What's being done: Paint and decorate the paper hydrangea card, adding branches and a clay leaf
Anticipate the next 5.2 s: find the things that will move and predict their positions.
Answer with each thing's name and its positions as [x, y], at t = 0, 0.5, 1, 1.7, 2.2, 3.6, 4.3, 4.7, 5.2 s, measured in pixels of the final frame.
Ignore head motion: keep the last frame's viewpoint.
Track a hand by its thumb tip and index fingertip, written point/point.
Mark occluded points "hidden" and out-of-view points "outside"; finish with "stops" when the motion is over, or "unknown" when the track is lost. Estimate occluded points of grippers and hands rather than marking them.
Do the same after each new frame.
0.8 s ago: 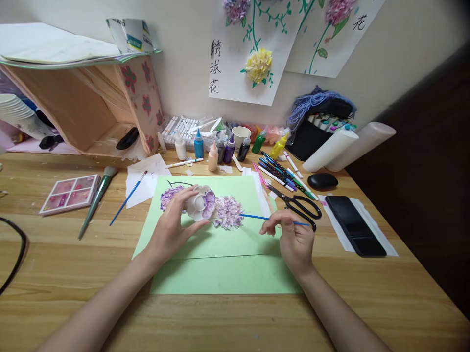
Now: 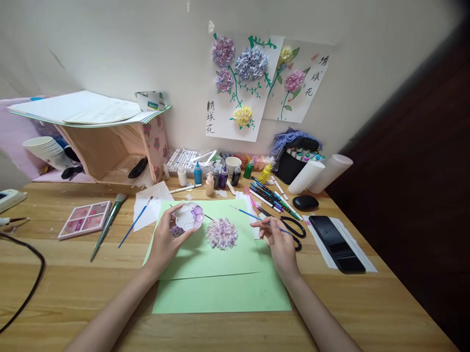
white flower-shaped paint palette: [188, 218] [214, 246] [209, 236] stops
thin blue paintbrush: [260, 220] [264, 217] [251, 242] [250, 242] [251, 243] [248, 256] [255, 247] stops
left hand: [193, 225]/[182, 205] [217, 268]/[216, 237] [213, 254]/[205, 223] [213, 255]/[209, 227] [215, 258]/[213, 230] [215, 258]/[213, 228] stops
right hand: [272, 219]/[265, 224] [271, 223]/[266, 222] [267, 241]/[251, 248] [264, 244]/[251, 252] [263, 242]/[253, 251] [260, 264]/[246, 266] [271, 245]/[254, 255] [267, 248]/[253, 257] [266, 247]/[252, 254]

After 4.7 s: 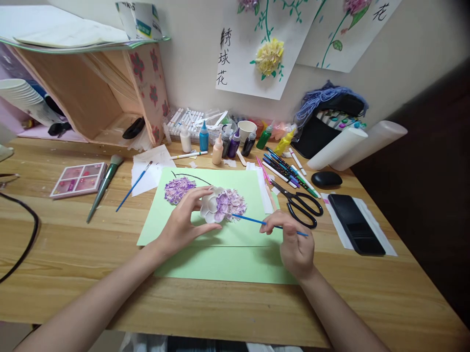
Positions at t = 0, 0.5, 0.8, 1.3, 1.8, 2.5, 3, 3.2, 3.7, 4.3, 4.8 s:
white flower-shaped paint palette: [214, 206] [215, 208] [216, 209] [212, 203] [200, 190] [201, 192] [210, 202] [212, 205] [197, 187] [189, 184] [190, 185]
thin blue paintbrush: [267, 224] [265, 221] [267, 217] [280, 208] [275, 204] [270, 205] [265, 208] [263, 212] [280, 201] [253, 222] [254, 223]
left hand: [219, 225]/[213, 193] [220, 227]/[216, 196] [220, 229]/[218, 198] [217, 221]/[212, 191] [207, 206]/[195, 177] [208, 206]/[198, 179] [216, 219]/[207, 187] [217, 222]/[210, 189] [205, 203]/[191, 173] [200, 197]/[183, 170] [201, 200]/[185, 172]
right hand: [287, 224]/[266, 233] [286, 223]/[265, 229] [290, 217]/[267, 226] [312, 205]/[286, 213] [284, 203]/[273, 210] [279, 203]/[268, 211] [278, 211]/[267, 214] [275, 215]/[261, 219] [292, 207]/[283, 208] [257, 229]/[248, 229] [261, 224]/[250, 227]

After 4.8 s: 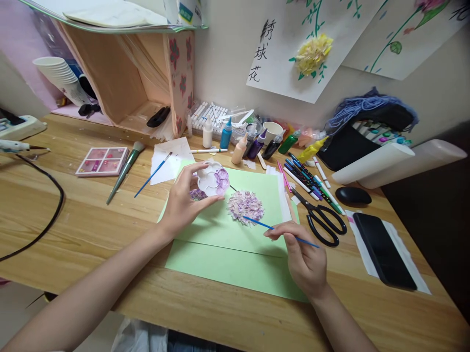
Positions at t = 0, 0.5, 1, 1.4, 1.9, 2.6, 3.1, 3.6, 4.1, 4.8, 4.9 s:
white flower-shaped paint palette: [213, 181] [214, 182] [214, 183] [219, 189] [228, 199] [220, 188] [219, 187] [219, 187] [223, 193] [229, 198] [229, 198]
thin blue paintbrush: [278, 231] [281, 226] [280, 227] [297, 223] [283, 224] [292, 225] [280, 225] [281, 225] [288, 222] [287, 219] [287, 218]
left hand: [223, 198]/[210, 166] [223, 198]/[211, 169] [224, 199]/[212, 169] [226, 205]/[218, 173] [232, 220]/[232, 186] [227, 206]/[221, 173] [226, 206]/[219, 172] [228, 206]/[219, 172] [229, 211]/[223, 176] [232, 220]/[230, 184] [233, 220]/[231, 185]
right hand: [285, 234]/[273, 235] [288, 229]/[275, 232] [290, 228]/[276, 233] [315, 231]/[296, 229] [302, 231]/[281, 231] [318, 230]/[293, 233] [294, 229]/[274, 233] [293, 228]/[275, 232] [310, 234]/[289, 230] [306, 228]/[287, 227] [309, 224]/[290, 225]

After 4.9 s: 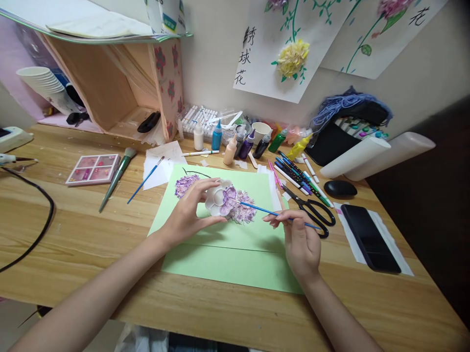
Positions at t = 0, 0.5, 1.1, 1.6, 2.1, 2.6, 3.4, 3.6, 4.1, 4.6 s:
white flower-shaped paint palette: [220, 198] [210, 186] [211, 187] [215, 192] [219, 199] [220, 200] [212, 187] stops
thin blue paintbrush: [276, 214] [280, 215] [271, 216] [283, 215] [267, 214] [269, 215] [293, 205] [280, 209] [269, 209] [266, 209]
left hand: [225, 219]/[221, 186] [218, 203]/[208, 172] [219, 204]/[210, 174] [221, 209]/[214, 177] [224, 217]/[223, 186] [224, 219]/[225, 188] [218, 204]/[211, 174] stops
right hand: [296, 218]/[279, 220] [294, 216]/[275, 220] [281, 218]/[265, 221] [297, 225]/[278, 221] [279, 223]/[264, 221] [283, 220]/[266, 221] [317, 205]/[297, 208] [298, 210]/[280, 213] [279, 215]/[266, 215] [273, 215]/[261, 215]

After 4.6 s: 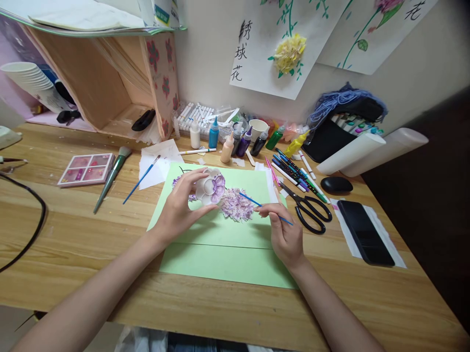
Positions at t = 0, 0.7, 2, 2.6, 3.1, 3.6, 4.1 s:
white flower-shaped paint palette: [210, 188] [211, 188] [219, 198] [220, 204] [221, 205] [222, 203] [209, 187]
thin blue paintbrush: [264, 207] [267, 211] [276, 219] [284, 219] [278, 219] [278, 208] [294, 199]
left hand: [217, 206]/[209, 176] [217, 206]/[211, 176] [222, 217]/[221, 186] [220, 220]/[228, 196] [221, 223]/[228, 195] [223, 224]/[226, 192] [215, 203]/[207, 173]
right hand: [271, 213]/[258, 212] [275, 215]/[261, 216] [293, 226]/[273, 226] [306, 221]/[283, 224] [298, 223]/[277, 225] [303, 204]/[285, 212] [320, 199]/[302, 202]

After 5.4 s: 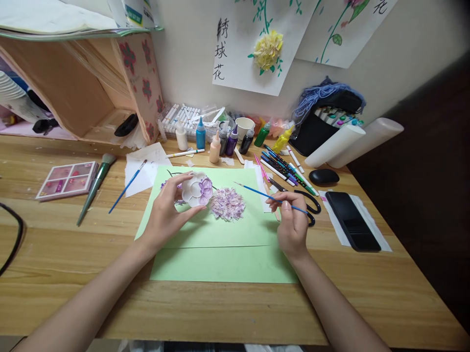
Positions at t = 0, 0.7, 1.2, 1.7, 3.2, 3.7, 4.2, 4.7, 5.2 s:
white flower-shaped paint palette: [197, 191] [197, 191] [198, 191] [208, 201] [209, 202] [210, 203] [211, 204] [210, 206] [208, 200]
thin blue paintbrush: [272, 198] [265, 197] [273, 196] [258, 215] [259, 221] [254, 225] [256, 222] [254, 219] [273, 204]
left hand: [205, 205]/[194, 177] [205, 205]/[194, 177] [205, 206]/[195, 178] [210, 219]/[209, 190] [215, 222]/[210, 190] [215, 222]/[211, 192] [213, 222]/[214, 193] [215, 225]/[215, 196] [212, 219]/[209, 189]
right hand: [286, 201]/[276, 199] [280, 197]/[269, 203] [290, 195]/[276, 201] [270, 221]/[256, 224] [272, 221]/[257, 230] [268, 223]/[253, 232] [266, 224]/[252, 232] [273, 212]/[259, 224] [299, 198]/[281, 209]

